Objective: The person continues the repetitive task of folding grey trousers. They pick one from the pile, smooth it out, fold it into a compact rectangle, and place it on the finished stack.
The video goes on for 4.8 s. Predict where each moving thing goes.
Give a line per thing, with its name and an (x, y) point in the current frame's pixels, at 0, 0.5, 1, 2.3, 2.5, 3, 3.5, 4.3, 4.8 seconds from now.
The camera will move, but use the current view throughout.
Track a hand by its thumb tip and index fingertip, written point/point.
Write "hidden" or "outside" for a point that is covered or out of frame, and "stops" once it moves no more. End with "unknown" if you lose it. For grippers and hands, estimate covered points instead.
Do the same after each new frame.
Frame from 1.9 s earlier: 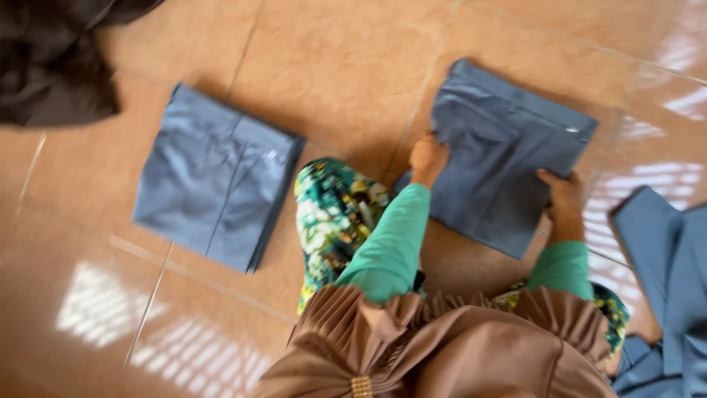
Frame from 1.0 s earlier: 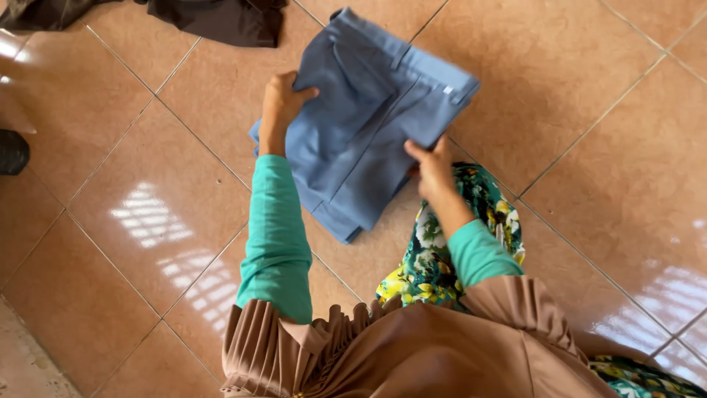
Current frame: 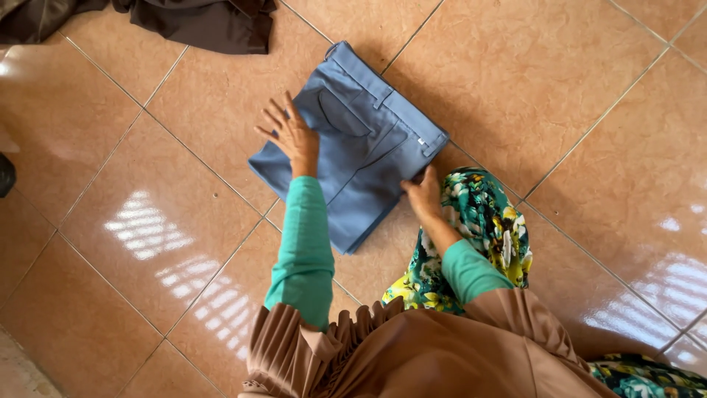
folded grey-blue trousers: (351, 144) (481, 139) stops
left hand: (304, 132)/(284, 92) (399, 150)/(383, 129) (404, 144)/(384, 126) (684, 295)/(690, 271) outside outside outside outside outside
right hand: (402, 181)/(422, 165) (406, 145)/(413, 115) (418, 140)/(428, 110) outside outside outside outside outside outside

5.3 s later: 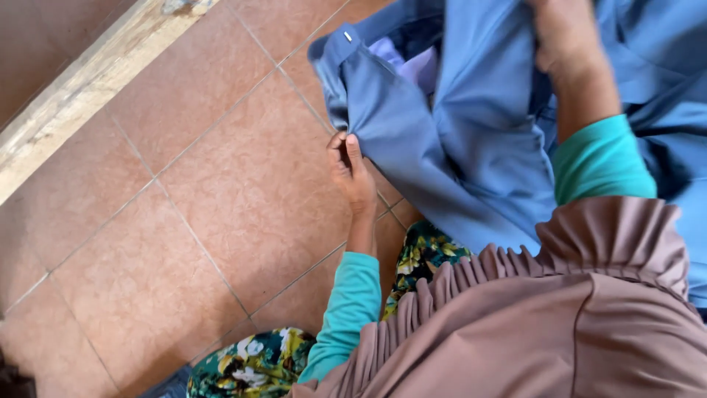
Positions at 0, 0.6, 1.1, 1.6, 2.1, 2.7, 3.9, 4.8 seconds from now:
grey-blue trousers: (453, 133) (404, 142) (384, 153) (397, 185) (365, 190) (303, 224) (302, 229) (254, 249)
left hand: (347, 137)/(346, 130) (313, 121)/(310, 129) (286, 163)/(287, 159) (271, 195)/(289, 189) (246, 222)/(248, 226) (187, 300)/(188, 305) (257, 268)/(263, 270) (210, 308)/(231, 312)
right hand: (474, 11)/(479, 14) (380, 60)/(401, 71) (309, 119)/(314, 110) (307, 232)/(302, 201) (316, 249)/(289, 230) (284, 304)/(249, 289) (328, 268)/(314, 267) (312, 262)/(304, 252)

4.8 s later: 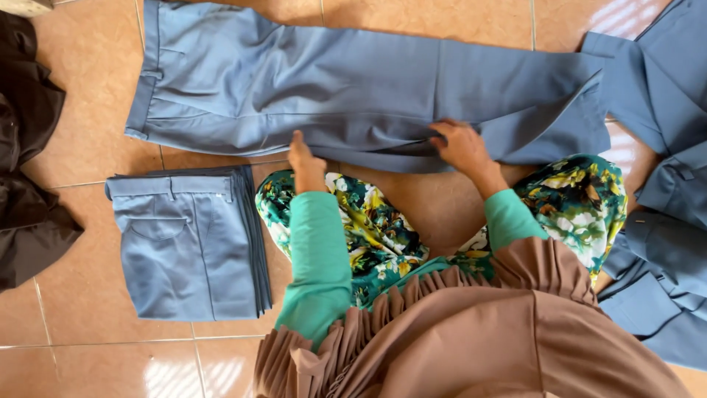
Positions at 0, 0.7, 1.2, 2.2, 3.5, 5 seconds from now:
grey-blue trousers: (370, 97) (374, 98) (358, 97) (336, 93) (324, 81) (325, 98)
left hand: (295, 129)/(299, 148) (311, 135)/(317, 152) (311, 129)/(320, 143) (301, 131)/(310, 150) (275, 127)/(257, 142) (316, 127)/(304, 141)
right hand: (431, 138)/(428, 125) (437, 158)/(448, 149) (455, 140)/(457, 140) (426, 128)/(415, 109) (467, 135)/(468, 105) (490, 141)/(513, 121)

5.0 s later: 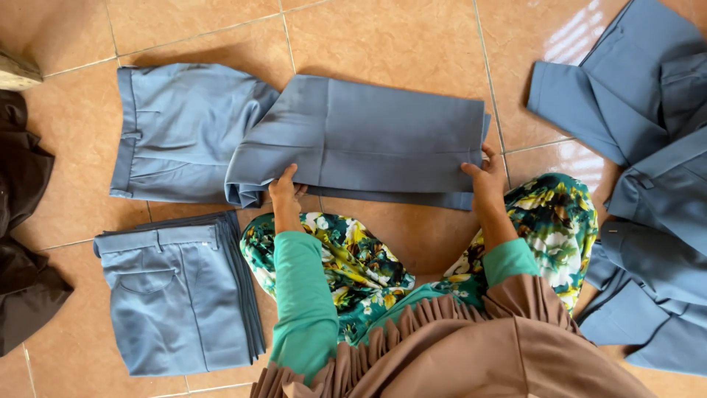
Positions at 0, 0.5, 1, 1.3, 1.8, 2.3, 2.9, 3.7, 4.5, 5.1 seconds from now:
grey-blue trousers: (304, 138) (305, 142) (304, 144) (308, 141) (312, 139) (312, 139) (305, 143) (386, 125) (384, 127) (367, 135)
left hand: (298, 165)/(288, 178) (306, 178)/(288, 190) (329, 193)/(315, 210) (334, 202)/(320, 210) (360, 142)/(347, 122) (397, 131)/(386, 108) (364, 156)/(342, 141) (439, 176)/(448, 174) (400, 186)/(398, 190) (422, 178)/(423, 161)
right hand: (462, 166)/(481, 145) (471, 180)/(489, 159) (483, 133)/(491, 111) (487, 135)/(502, 106) (429, 116)/(432, 92) (429, 115)/(430, 93) (470, 119)/(484, 106) (583, 46)/(597, 10) (587, 65)/(607, 41) (523, 78)/(540, 36)

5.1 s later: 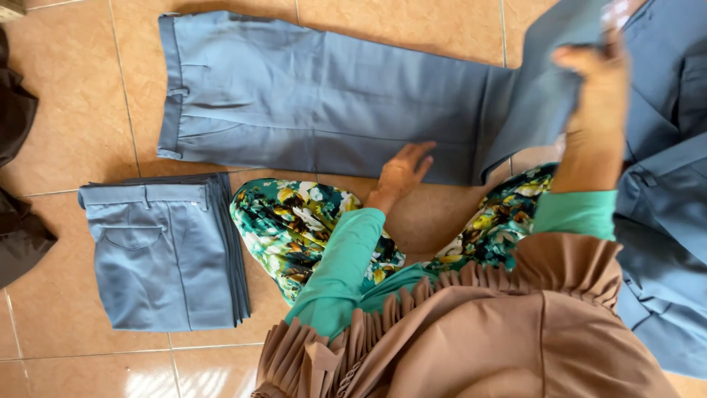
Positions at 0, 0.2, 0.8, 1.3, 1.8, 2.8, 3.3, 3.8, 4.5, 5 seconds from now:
grey-blue trousers: (381, 105) (333, 104) (323, 105) (329, 108) (330, 112) (335, 113) (375, 114) (417, 120) (405, 113) (405, 116)
left hand: (430, 159)/(433, 142) (357, 116)/(371, 114) (339, 126)/(325, 110) (346, 138)/(322, 114) (381, 128)/(376, 106) (369, 147)/(346, 126) (393, 150)/(378, 129) (464, 208)/(454, 184) (430, 185)/(439, 180) (342, 156)/(330, 137)
right hand: (556, 58)/(580, 12) (409, 97)/(430, 74) (466, 127)/(486, 113) (479, 108)/(496, 84) (433, 122)/(444, 97) (483, 115)/(507, 94) (524, 118)/(531, 94) (471, 70)/(479, 56) (442, 156)/(442, 125) (448, 151)/(453, 124)

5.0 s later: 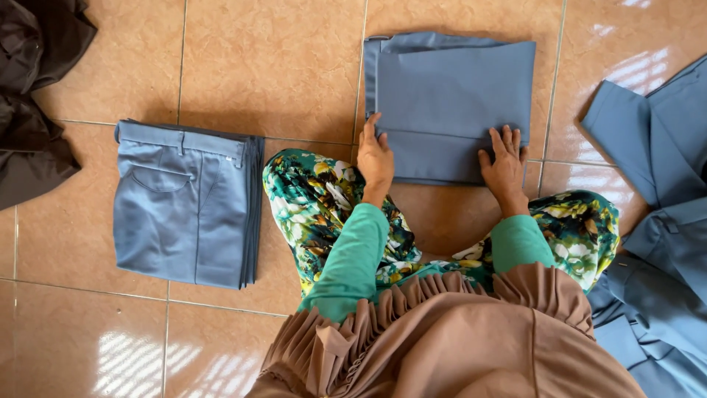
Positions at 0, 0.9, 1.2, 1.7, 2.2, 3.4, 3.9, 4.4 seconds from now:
grey-blue trousers: (449, 111) (444, 113) (444, 113) (444, 113) (444, 113) (445, 118) (373, 137) (417, 103)
left hand: (381, 136)/(374, 114) (396, 135)/(381, 114) (394, 134)/(381, 114) (393, 131)/(383, 109) (392, 132)/(383, 111) (397, 154)/(364, 139) (369, 121)/(344, 112) (438, 180)/(432, 198)
right hand: (481, 153)/(492, 129) (495, 140)/(521, 125) (400, 122)/(407, 98) (445, 82)/(456, 53) (497, 72)/(519, 51) (452, 209)/(476, 157) (437, 189)/(438, 195) (458, 168)/(487, 142)

